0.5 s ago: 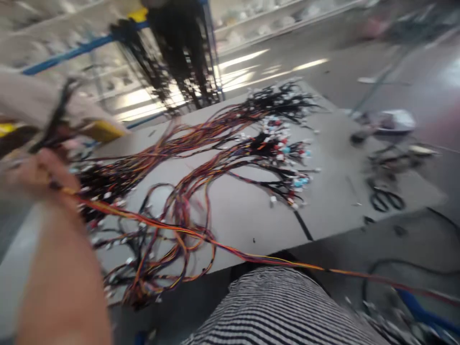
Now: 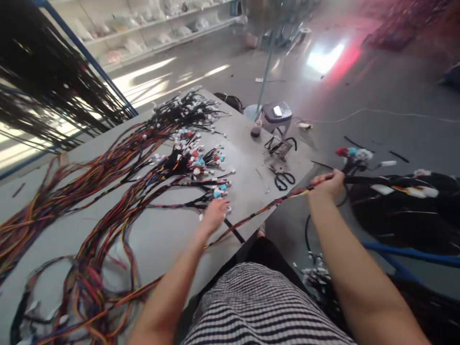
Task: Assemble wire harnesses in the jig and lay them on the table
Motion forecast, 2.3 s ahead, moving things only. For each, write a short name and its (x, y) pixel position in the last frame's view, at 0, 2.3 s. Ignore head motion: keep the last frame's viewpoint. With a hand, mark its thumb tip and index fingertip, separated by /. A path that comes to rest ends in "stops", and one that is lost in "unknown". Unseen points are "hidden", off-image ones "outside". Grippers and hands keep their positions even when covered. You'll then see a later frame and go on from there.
wire harness with connectors: (266, 208) (275, 142)
L-shaped metal key: (262, 180) (274, 148)
left hand: (247, 197)/(248, 198) (271, 142)/(269, 155)
right hand: (331, 172)/(329, 177) (276, 146)/(275, 152)

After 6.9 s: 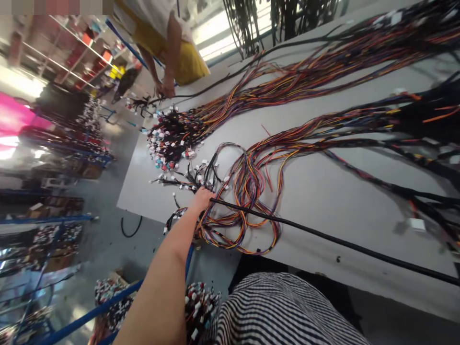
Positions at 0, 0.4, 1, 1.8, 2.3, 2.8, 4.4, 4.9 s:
wire harness with connectors: (302, 227) (347, 232) outside outside hidden hidden hidden hidden

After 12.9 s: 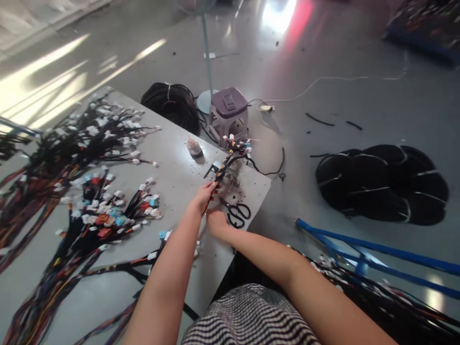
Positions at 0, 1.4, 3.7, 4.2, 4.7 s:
wire harness with connectors: (218, 178) (220, 176) outside hidden hidden
L-shaped metal key: hidden (218, 189) hidden hidden (212, 212)
left hand: (219, 182)/(220, 184) (211, 177)/(217, 189) outside unknown
right hand: (211, 217)/(209, 214) (220, 184)/(220, 192) unknown

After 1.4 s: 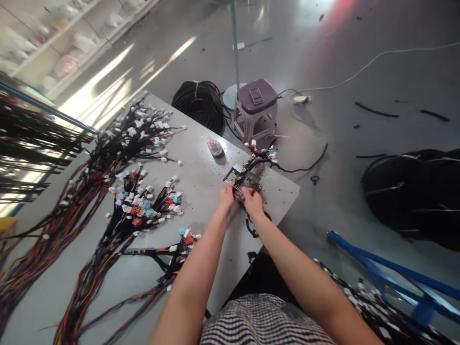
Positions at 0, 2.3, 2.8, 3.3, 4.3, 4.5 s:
wire harness with connectors: (240, 177) outside hidden hidden (243, 171) (250, 168)
L-shaped metal key: (238, 191) hidden hidden (229, 218) stops
left hand: (231, 178)/(237, 191) outside unknown

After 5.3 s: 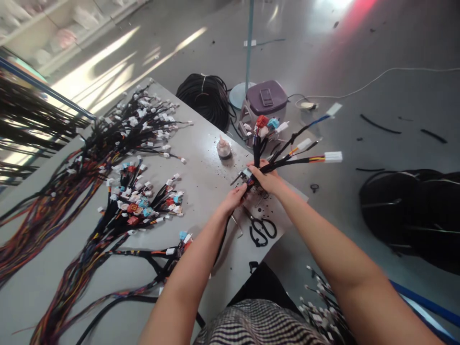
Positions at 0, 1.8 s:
wire harness with connectors: (251, 179) (287, 262)
left hand: (246, 186)/(248, 198) (286, 272)/(290, 282)
right hand: (250, 167)/(248, 166) (289, 243)/(286, 260)

